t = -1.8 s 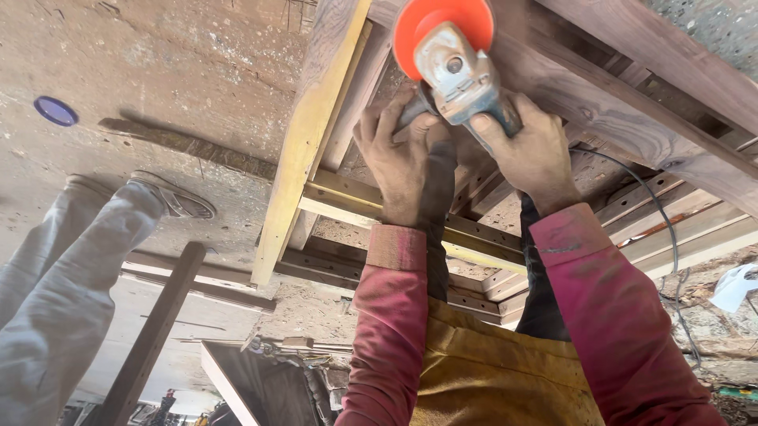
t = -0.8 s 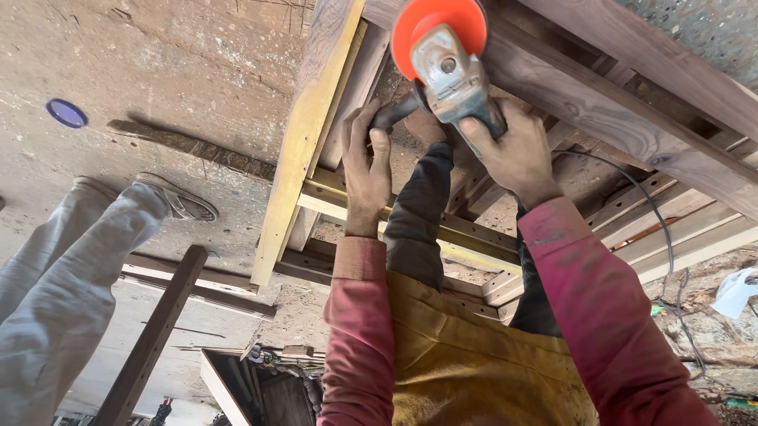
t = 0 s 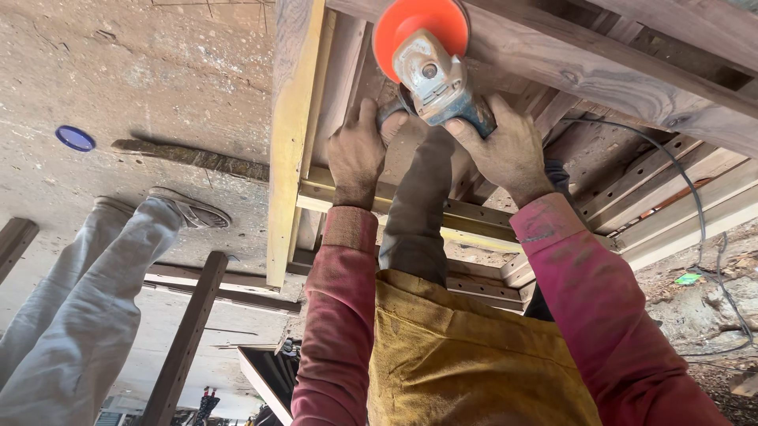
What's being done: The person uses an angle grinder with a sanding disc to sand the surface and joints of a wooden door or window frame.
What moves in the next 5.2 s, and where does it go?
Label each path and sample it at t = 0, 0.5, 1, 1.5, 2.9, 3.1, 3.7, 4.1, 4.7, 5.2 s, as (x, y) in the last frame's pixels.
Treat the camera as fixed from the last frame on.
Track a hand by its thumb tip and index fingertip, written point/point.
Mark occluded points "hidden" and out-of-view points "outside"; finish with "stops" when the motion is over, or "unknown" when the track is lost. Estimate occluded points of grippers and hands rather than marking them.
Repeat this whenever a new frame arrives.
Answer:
angle grinder with orange sanding disc: (434, 78) (588, 118) (503, 90) (393, 36) (703, 142) (731, 146) outside outside outside outside
left hand: (404, 116)/(371, 115) (548, 147)/(515, 133) (477, 125)/(439, 112) (368, 82)/(336, 83) (677, 169)/(633, 150) (710, 170)/(666, 154) outside/(740, 158) outside outside outside
right hand: (446, 123)/(476, 109) (586, 160)/(593, 150) (514, 137)/(535, 126) (410, 88)/(439, 78) (711, 183)/(706, 172) (737, 187)/(724, 179) outside/(755, 194) outside/(754, 209) outside outside

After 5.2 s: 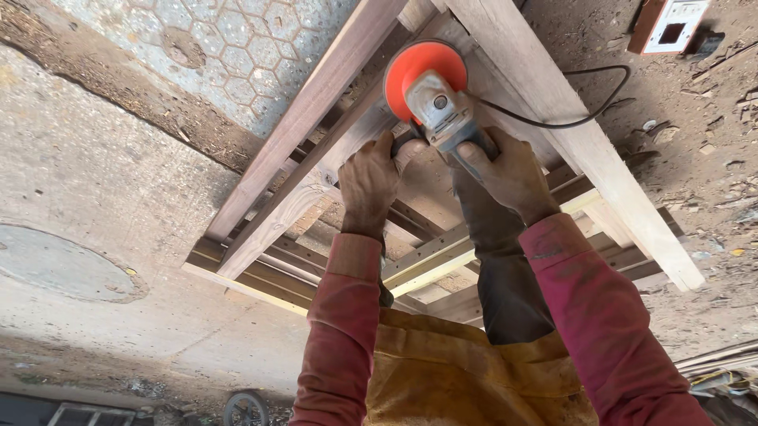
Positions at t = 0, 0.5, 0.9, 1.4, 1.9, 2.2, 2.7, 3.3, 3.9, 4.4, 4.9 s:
angle grinder with orange sanding disc: (441, 106) (428, 116) (428, 119) (349, 193) (373, 157) (456, 91) (465, 90) (441, 117) (365, 189) (325, 227) (406, 137)
left hand: (420, 139)/(388, 145) (412, 147)/(383, 148) (407, 154)/(376, 157) (346, 220)/(337, 221) (354, 189)/(340, 181) (425, 120)/(390, 101) (438, 107)/(403, 90) (412, 145)/(385, 123) (340, 206)/(323, 194) (312, 246)/(297, 238) (377, 165)/(357, 138)
right hand: (456, 147)/(474, 138) (446, 154)/(462, 140) (446, 160)/(462, 154) (371, 226)/(395, 207) (392, 197)/(410, 177) (469, 144)/(454, 143) (487, 132)/(457, 141) (457, 166)/(433, 169) (376, 232)/(374, 229) (339, 261)/(351, 242) (420, 186)/(415, 191)

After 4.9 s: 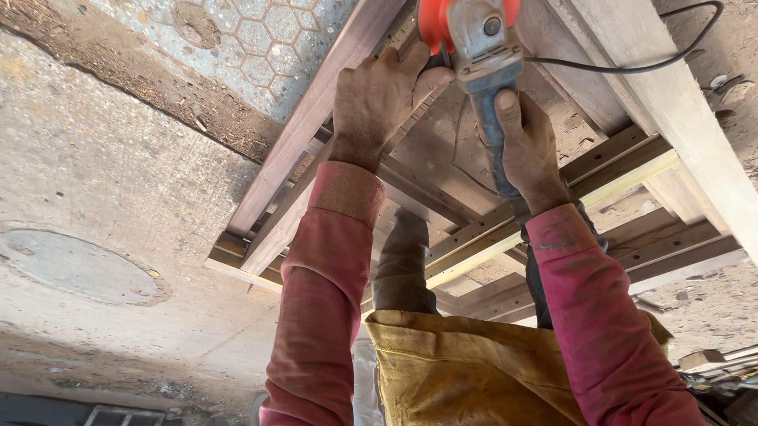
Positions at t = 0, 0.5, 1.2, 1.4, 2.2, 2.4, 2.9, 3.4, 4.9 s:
angle grinder with orange sanding disc: (484, 38) (488, 24) (442, 63) (432, 78) (378, 153) (355, 178) (473, 78) (509, 57) (345, 200)
left hand: (447, 78)/(420, 53) (449, 71)/(423, 31) (416, 106)/(388, 83) (405, 117)/(376, 94) (355, 179)/(340, 161) (340, 205)/(324, 186) (438, 111)/(404, 86) (468, 89)/(436, 63) (326, 221)/(312, 210)
right hand: (506, 95)/(488, 118) (514, 81)/(494, 108) (464, 112)/(464, 125) (453, 125)/(448, 140) (395, 191)/(402, 189) (375, 212)/(387, 198) (491, 129)/(476, 130) (527, 109)/(497, 124) (357, 235)/(370, 224)

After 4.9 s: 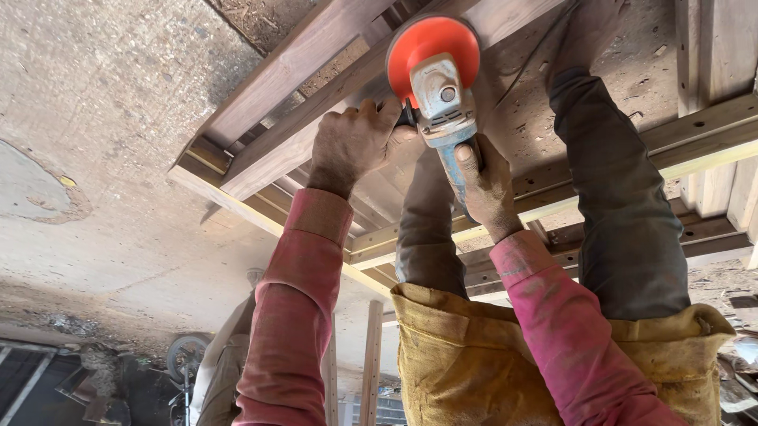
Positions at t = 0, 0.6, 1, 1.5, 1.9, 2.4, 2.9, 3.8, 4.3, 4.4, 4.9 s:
angle grinder with orange sanding disc: (442, 99) (392, 129) (447, 104) (520, 60) (529, 46) (580, 21) outside outside outside outside outside
left hand: (405, 124)/(383, 107) (392, 160)/(375, 144) (447, 138)/(423, 128) (506, 104)/(475, 86) (520, 84)/(486, 75) (565, 64)/(525, 55) (638, 30)/(590, 12) outside outside outside outside
right hand: (460, 148)/(456, 143) (421, 163)/(445, 130) (482, 140)/(504, 101) (560, 102)/(586, 69) (580, 82)/(602, 51) (639, 60)/(650, 21) (733, 19)/outside outside outside outside outside

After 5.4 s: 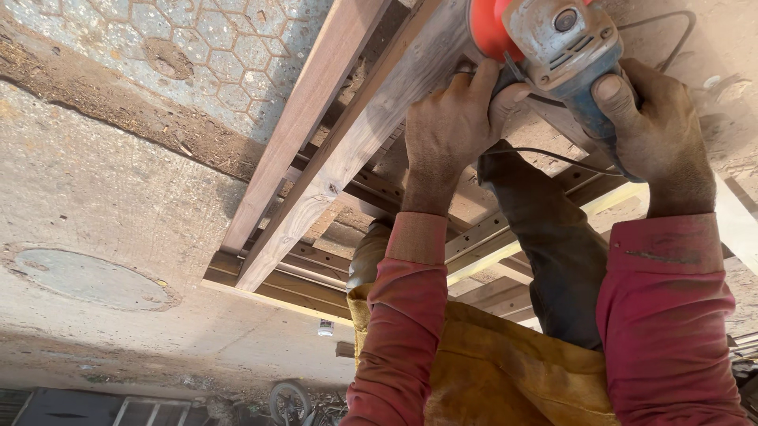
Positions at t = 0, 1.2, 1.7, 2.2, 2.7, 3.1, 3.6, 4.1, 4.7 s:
angle grinder with orange sanding disc: (563, 33) (431, 89) (312, 228) (334, 211) (372, 185) (404, 156) (482, 81) (527, 52) (519, 43)
left hand: (526, 89)/(489, 75) (412, 135)/(388, 118) (325, 251)/(321, 236) (348, 234)/(336, 220) (380, 213)/(369, 202) (404, 187)/(388, 176) (467, 130)/(439, 122) (496, 112)/(450, 107) (487, 93)/(446, 90)
right hand: (597, 85)/(600, 90) (460, 135)/(475, 120) (336, 252)/(357, 217) (351, 235)/(371, 198) (398, 205)/(419, 170) (439, 177)/(455, 135) (518, 120)/(541, 91) (567, 100)/(552, 99) (563, 93)/(543, 99)

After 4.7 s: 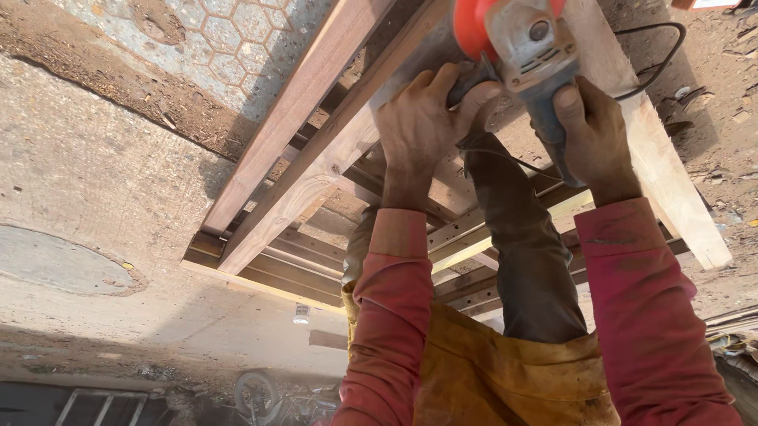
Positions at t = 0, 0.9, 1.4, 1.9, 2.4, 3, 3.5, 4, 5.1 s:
angle grinder with orange sanding disc: (532, 43) (549, 38) (475, 115) (490, 77) (386, 164) (317, 204) (366, 167) (425, 126) (385, 149)
left hand: (496, 88)/(455, 80) (517, 74)/(474, 56) (453, 152)/(425, 135) (460, 119)/(431, 99) (378, 193)/(363, 183) (320, 227)/(317, 218) (369, 195)/(360, 187) (417, 164)/(398, 157) (378, 191)/(365, 187)
right hand: (569, 95)/(543, 101) (576, 88)/(551, 95) (503, 153)/(505, 144) (516, 123)/(511, 117) (405, 193)/(429, 166) (331, 224)/(352, 189) (383, 192)/(402, 159) (438, 160)/(461, 127) (416, 173)/(433, 147)

